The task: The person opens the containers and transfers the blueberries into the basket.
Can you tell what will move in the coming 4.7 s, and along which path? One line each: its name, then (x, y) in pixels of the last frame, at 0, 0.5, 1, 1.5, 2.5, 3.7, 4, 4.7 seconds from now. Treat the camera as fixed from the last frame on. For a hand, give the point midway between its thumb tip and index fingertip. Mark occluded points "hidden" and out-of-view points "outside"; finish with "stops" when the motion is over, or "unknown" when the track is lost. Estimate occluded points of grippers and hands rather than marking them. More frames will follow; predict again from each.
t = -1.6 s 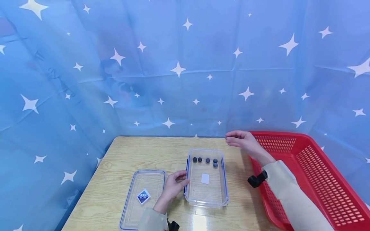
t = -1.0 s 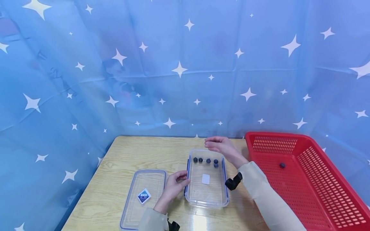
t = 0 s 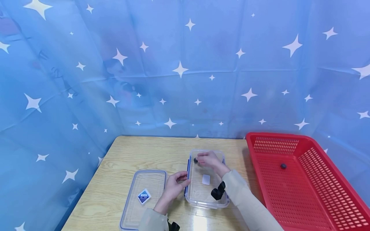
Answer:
blueberry: (195, 160) (194, 162) (193, 165) (193, 163) (214, 145) (261, 149) (268, 153) (271, 163)
right hand: (202, 157) (199, 160) (198, 167) (199, 165) (218, 145) (266, 150) (274, 155) (282, 161)

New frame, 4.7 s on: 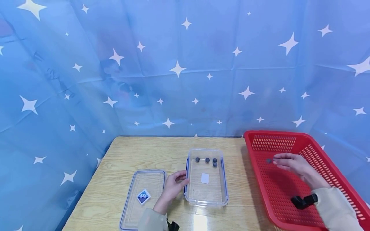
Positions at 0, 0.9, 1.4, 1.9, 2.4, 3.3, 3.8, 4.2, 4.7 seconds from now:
blueberry: (269, 161) (258, 161) stops
blueberry: (198, 159) (198, 159) (198, 159) (198, 159) (198, 159) (195, 159) (193, 163) (192, 165) (195, 157)
right hand: (280, 159) (256, 144) (233, 138) (217, 141) (203, 150) (201, 159) (198, 162) (196, 167) (200, 158)

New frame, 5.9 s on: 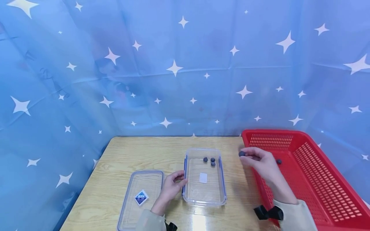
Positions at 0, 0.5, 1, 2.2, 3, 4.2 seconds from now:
blueberry: (242, 154) (272, 155) (281, 156) (260, 151) stops
right hand: (246, 153) (275, 156) (284, 157) (275, 151) (240, 142) (209, 152)

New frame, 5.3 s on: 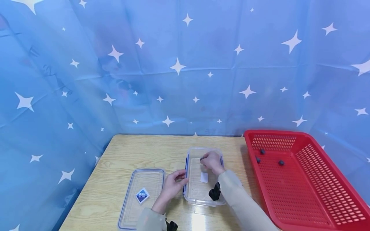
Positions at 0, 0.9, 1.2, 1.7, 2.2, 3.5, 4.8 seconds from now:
blueberry: (202, 160) hidden hidden (198, 152) (208, 144) (264, 142) (282, 154)
right hand: (207, 161) (204, 162) (204, 161) (203, 153) (215, 144) (268, 144) (289, 156)

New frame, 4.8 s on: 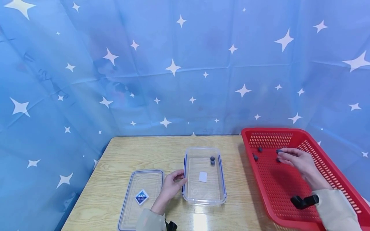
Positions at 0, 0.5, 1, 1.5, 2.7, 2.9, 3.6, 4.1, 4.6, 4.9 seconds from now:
blueberry: (278, 151) (259, 157) stops
blueberry: (212, 162) (212, 162) (212, 162) (212, 162) (212, 162) hidden hidden hidden (200, 162) (200, 160)
right hand: (285, 153) (284, 149) (262, 142) (245, 137) (214, 154) (215, 156) (212, 162) (211, 160) (208, 160) (206, 159)

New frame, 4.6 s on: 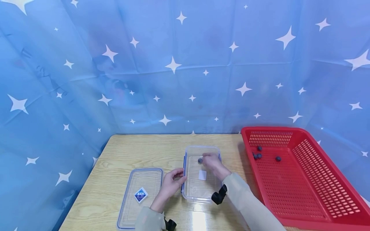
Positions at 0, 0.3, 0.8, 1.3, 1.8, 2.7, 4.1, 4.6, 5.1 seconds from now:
blueberry: (200, 160) (199, 159) (197, 158) (196, 159) (195, 159) (210, 143) (277, 147) (256, 161) hidden
right hand: (208, 159) (206, 158) (203, 158) (201, 158) (200, 160) (216, 142) (282, 147) unknown

